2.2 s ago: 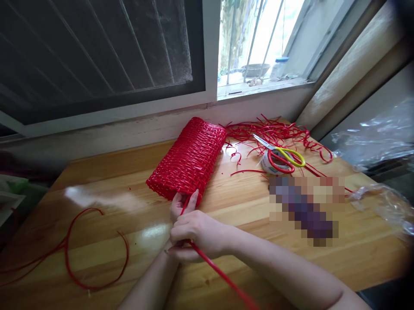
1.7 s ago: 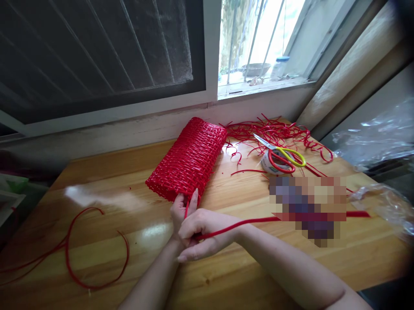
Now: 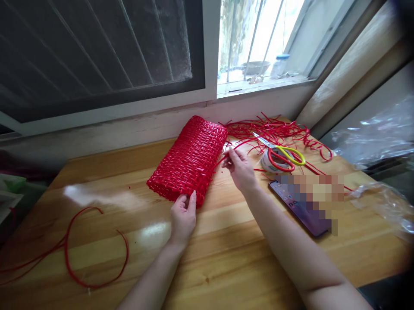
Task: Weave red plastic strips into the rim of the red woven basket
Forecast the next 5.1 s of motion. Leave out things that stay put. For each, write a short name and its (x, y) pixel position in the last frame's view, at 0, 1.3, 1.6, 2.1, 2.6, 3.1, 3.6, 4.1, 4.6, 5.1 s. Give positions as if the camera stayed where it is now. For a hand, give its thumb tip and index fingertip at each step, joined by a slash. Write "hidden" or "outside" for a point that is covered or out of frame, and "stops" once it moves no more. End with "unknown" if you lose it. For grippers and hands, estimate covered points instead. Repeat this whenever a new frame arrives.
red plastic weaving strip: (238, 145) (243, 180) (237, 172) (239, 179) (229, 171) (220, 183) (222, 178) (211, 203) (224, 183) (217, 187)
left hand: (196, 194)/(198, 200) (197, 197)/(198, 196) (197, 197)/(198, 196) (197, 197)/(199, 197) (197, 197)/(200, 196) (196, 195)/(199, 193) (197, 195)/(199, 191) (197, 195)/(199, 189) stops
right hand: (230, 149)/(228, 153) (205, 178)/(204, 175) (207, 177)/(209, 176) (199, 185)/(205, 185) (201, 186)/(206, 195) (200, 187)/(202, 193) (199, 186)/(203, 192) (200, 184)/(209, 194) (202, 183)/(207, 189) (200, 185)/(203, 188)

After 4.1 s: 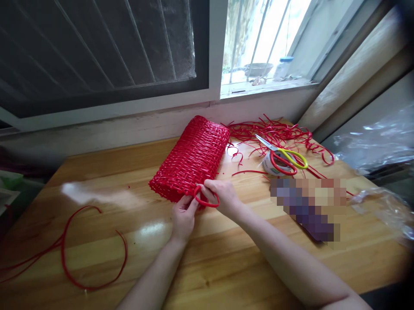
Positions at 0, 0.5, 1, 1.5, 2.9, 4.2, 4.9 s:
red plastic weaving strip: (212, 205) (226, 185) (219, 189) (203, 183) hidden (181, 245) (196, 238)
left hand: (199, 196)/(200, 190) (198, 196)/(198, 189) (199, 196)/(199, 189) (196, 193)/(193, 187) unknown
right hand: (201, 186)/(210, 195) (204, 184)/(208, 191) (202, 187)/(204, 189) (203, 194)/(204, 182) (192, 199)/(187, 187) (204, 193)/(196, 185) (191, 199)/(200, 200)

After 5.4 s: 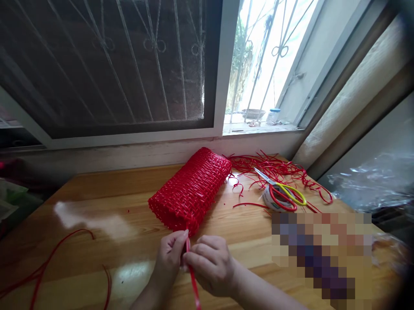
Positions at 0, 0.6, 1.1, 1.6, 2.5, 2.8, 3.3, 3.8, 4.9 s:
red plastic weaving strip: (193, 274) (199, 217) (204, 204) (208, 205) (222, 187) (223, 183) (222, 190) (233, 191) (228, 203)
left hand: (187, 230)/(182, 251) (186, 213)/(191, 211) (188, 214)/(192, 219) (191, 216)/(196, 217) (199, 220)/(200, 215) (202, 223)/(203, 216) (201, 222)/(201, 218) stops
right hand: (191, 265)/(183, 262) (200, 210)/(206, 223) (208, 196)/(208, 202) (209, 197)/(211, 204) (213, 196)/(217, 204) (214, 193)/(218, 198) (219, 195)/(219, 191) (240, 182)/(238, 174) (217, 195)/(213, 193)

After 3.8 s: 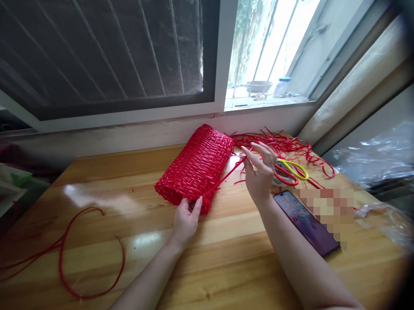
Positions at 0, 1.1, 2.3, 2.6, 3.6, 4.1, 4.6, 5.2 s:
red plastic weaving strip: (234, 168) (230, 180) (226, 191) (224, 200) (179, 246) (193, 250) (210, 256) (226, 184)
left hand: (202, 199)/(201, 195) (201, 198)/(201, 195) (202, 197)/(199, 190) (198, 197)/(198, 192) (153, 287)/(170, 266) unknown
right hand: (243, 158)/(240, 150) (218, 173)/(214, 170) (211, 181)/(209, 179) (205, 186)/(204, 186) (205, 191)/(200, 189) (204, 199)/(197, 190) (190, 218)/(186, 219) (207, 189)/(196, 199)

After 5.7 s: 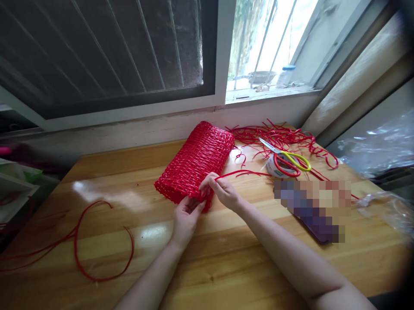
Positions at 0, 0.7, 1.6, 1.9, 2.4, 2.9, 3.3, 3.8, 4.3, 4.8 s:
red plastic weaving strip: (226, 175) (224, 175) (214, 179) (218, 175) (218, 168) (223, 166) (218, 171) (215, 174) (215, 179) (215, 179)
left hand: (206, 203)/(202, 193) (207, 200)/(206, 192) (211, 196)/(207, 186) (214, 193)/(214, 190) (210, 192)/(209, 187) (213, 192)/(212, 199) (210, 189)/(205, 180) (209, 189)/(206, 182) (210, 190)/(207, 183) (209, 189)/(203, 180)
right hand: (210, 179)/(201, 191) (205, 180)/(203, 187) (210, 169)/(215, 166) (214, 168)/(219, 169) (219, 167)/(214, 159) (224, 163)/(219, 158) (216, 168)/(215, 166) (214, 177)/(215, 173) (214, 182)/(215, 179) (212, 183)/(213, 179)

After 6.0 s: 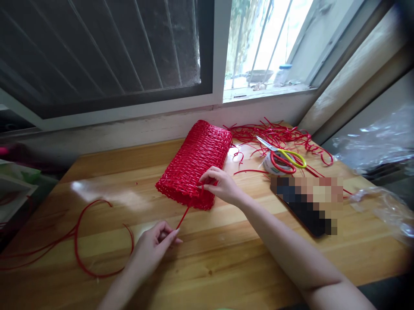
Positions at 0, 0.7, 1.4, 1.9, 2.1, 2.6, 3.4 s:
red plastic weaving strip: (182, 220) (182, 229) (188, 209) (178, 210) (175, 210) (176, 215) (177, 234)
left hand: (179, 232)/(174, 239) (177, 251)/(166, 265) (185, 228)/(176, 240) unknown
right hand: (204, 186)/(201, 183) (204, 190)/(200, 185) (205, 191)/(203, 186) (197, 212)/(192, 197) (197, 212)/(193, 200) (198, 210)/(192, 199) (191, 218)/(187, 199)

